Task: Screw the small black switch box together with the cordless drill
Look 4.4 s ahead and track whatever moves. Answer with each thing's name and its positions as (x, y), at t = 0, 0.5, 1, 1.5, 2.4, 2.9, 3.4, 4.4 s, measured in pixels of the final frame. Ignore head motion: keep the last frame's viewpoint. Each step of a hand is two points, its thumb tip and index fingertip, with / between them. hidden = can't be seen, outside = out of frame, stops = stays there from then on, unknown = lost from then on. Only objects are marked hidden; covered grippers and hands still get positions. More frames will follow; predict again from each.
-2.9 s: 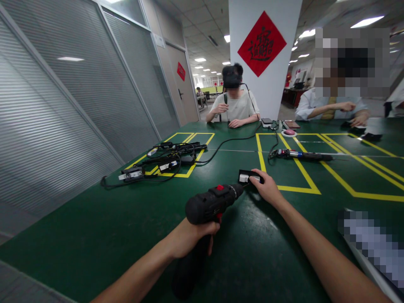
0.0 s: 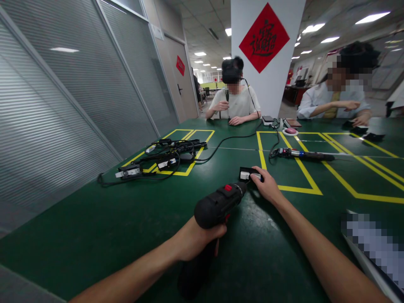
left hand: (228, 230)/(223, 238) (229, 231)/(227, 232) (230, 235)/(232, 227) (230, 234)/(229, 229) (228, 230)/(228, 229) (229, 231)/(233, 219) (229, 231)/(232, 217) (227, 229)/(227, 230)

